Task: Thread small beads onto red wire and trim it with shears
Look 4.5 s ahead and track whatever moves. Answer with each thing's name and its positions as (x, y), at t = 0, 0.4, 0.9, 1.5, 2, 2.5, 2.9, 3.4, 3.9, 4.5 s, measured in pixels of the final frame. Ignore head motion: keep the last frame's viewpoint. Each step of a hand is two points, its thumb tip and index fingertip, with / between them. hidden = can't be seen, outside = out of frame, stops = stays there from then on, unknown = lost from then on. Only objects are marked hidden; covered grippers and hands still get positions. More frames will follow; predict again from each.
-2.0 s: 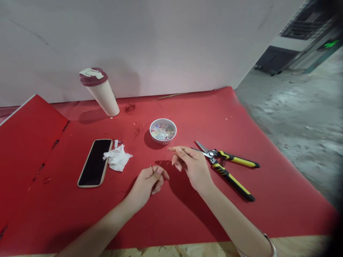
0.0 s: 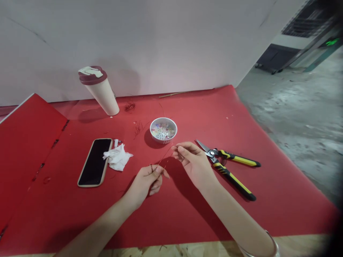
thin red wire: (162, 161) (161, 161) (162, 163) (162, 163) (160, 162) (159, 164) (158, 163) (147, 170) (146, 176) (144, 171)
left hand: (164, 166)/(166, 177) (164, 167)/(167, 179) (166, 169)/(168, 181) (165, 168)/(167, 180) (163, 166)/(165, 177) (165, 167)/(166, 178) (160, 164)/(158, 167) (146, 157)/(160, 168) (138, 163)/(157, 184) (143, 159)/(137, 188)
right hand: (178, 148)/(179, 147) (178, 148)/(179, 150) (179, 148)/(181, 149) (183, 143)/(178, 137) (165, 160)/(166, 163) (163, 159)/(163, 161) (165, 162)/(165, 161) (154, 190)/(150, 188) (153, 192)/(148, 193) (163, 167)/(156, 161)

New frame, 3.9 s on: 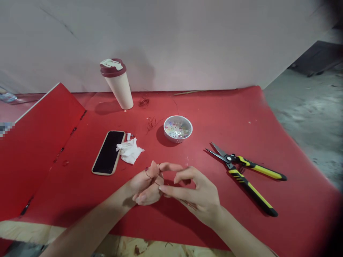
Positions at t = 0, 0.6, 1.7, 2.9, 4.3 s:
left hand: (152, 158)/(169, 182) (158, 155)/(149, 182) (181, 179)/(172, 179) (177, 180)/(167, 181) (170, 177)/(169, 156)
right hand: (167, 189)/(161, 189) (177, 166)/(170, 158) (168, 177)/(162, 176) (164, 185)/(159, 181) (163, 179)/(163, 177)

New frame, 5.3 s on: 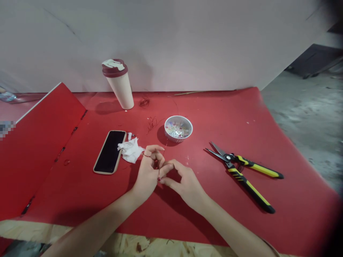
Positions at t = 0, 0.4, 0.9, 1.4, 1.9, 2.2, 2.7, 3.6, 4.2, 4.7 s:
thin red wire: (159, 171) (161, 173) (159, 169) (161, 167) (162, 172) (163, 173) (163, 174) (164, 175) (160, 178) (161, 178)
left hand: (173, 166)/(162, 152) (174, 164)/(161, 161) (165, 158)/(150, 169) (174, 165)/(159, 169) (180, 170)/(176, 167) (181, 172)/(177, 179) (180, 172)/(180, 179) (180, 172)/(179, 182) (174, 171)/(163, 160) (177, 176)/(164, 157)
right hand: (161, 178)/(162, 175) (158, 177)/(161, 185) (165, 179)/(157, 185) (169, 168)/(166, 163) (165, 185)/(164, 152) (164, 188)/(159, 158) (163, 191)/(157, 166) (165, 187)/(159, 167) (160, 190)/(165, 165) (161, 192)/(159, 178)

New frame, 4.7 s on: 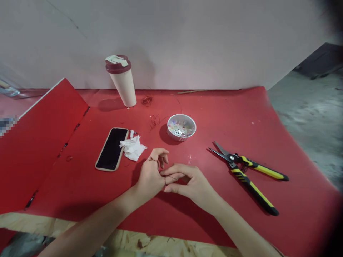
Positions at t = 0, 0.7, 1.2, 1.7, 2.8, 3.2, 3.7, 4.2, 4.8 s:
thin red wire: (163, 176) (166, 174) (165, 172) (166, 172) (159, 172) (159, 170) (161, 173) (161, 173) (158, 167)
left hand: (179, 175)/(167, 155) (178, 177)/(172, 165) (181, 174)/(173, 170) (175, 176)/(173, 172) (168, 153)/(194, 170) (155, 150)/(176, 173) (164, 153)/(189, 171) (163, 153)/(187, 170) (168, 152)/(179, 160)
right hand: (163, 191)/(161, 176) (166, 189)/(166, 180) (166, 187)/(168, 177) (166, 186)/(167, 180) (166, 176)/(160, 174) (173, 173)/(167, 174) (169, 173)/(163, 175) (169, 175)/(162, 175) (163, 178)/(162, 175)

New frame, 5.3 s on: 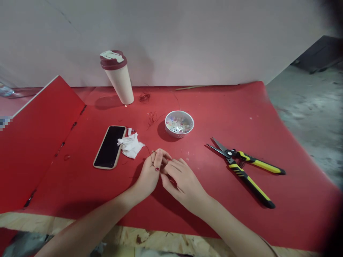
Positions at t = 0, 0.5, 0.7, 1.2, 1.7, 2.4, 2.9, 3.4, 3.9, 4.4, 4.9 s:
thin red wire: (156, 166) (157, 166) (157, 165) (157, 165) (164, 168) (162, 164) (160, 165) (161, 166) (159, 165) (161, 165) (161, 168)
left hand: (164, 148)/(170, 160) (163, 149)/(166, 164) (164, 148)/(167, 164) (167, 149)/(168, 166) (167, 178)/(169, 173) (170, 166)/(168, 163) (170, 152)/(176, 165) (173, 156)/(174, 168) (172, 154)/(168, 165) (166, 175)/(169, 168) (170, 174)/(171, 165)
right hand: (164, 172)/(168, 184) (169, 171)/(178, 182) (168, 172)/(174, 183) (167, 174)/(164, 179) (169, 169)/(164, 173) (170, 166)/(165, 163) (176, 179)/(175, 191) (173, 180)/(176, 186) (166, 173)/(162, 178) (164, 172)/(162, 167) (166, 175)/(161, 169)

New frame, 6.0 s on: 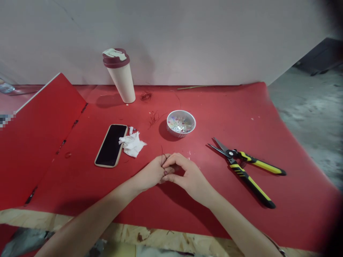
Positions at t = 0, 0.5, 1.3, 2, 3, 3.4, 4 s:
left hand: (169, 176)/(173, 167) (169, 173)/(164, 166) (171, 175)/(166, 167) (169, 176)/(169, 166) (180, 173)/(172, 167) (175, 178)/(172, 170) (173, 175)/(172, 168)

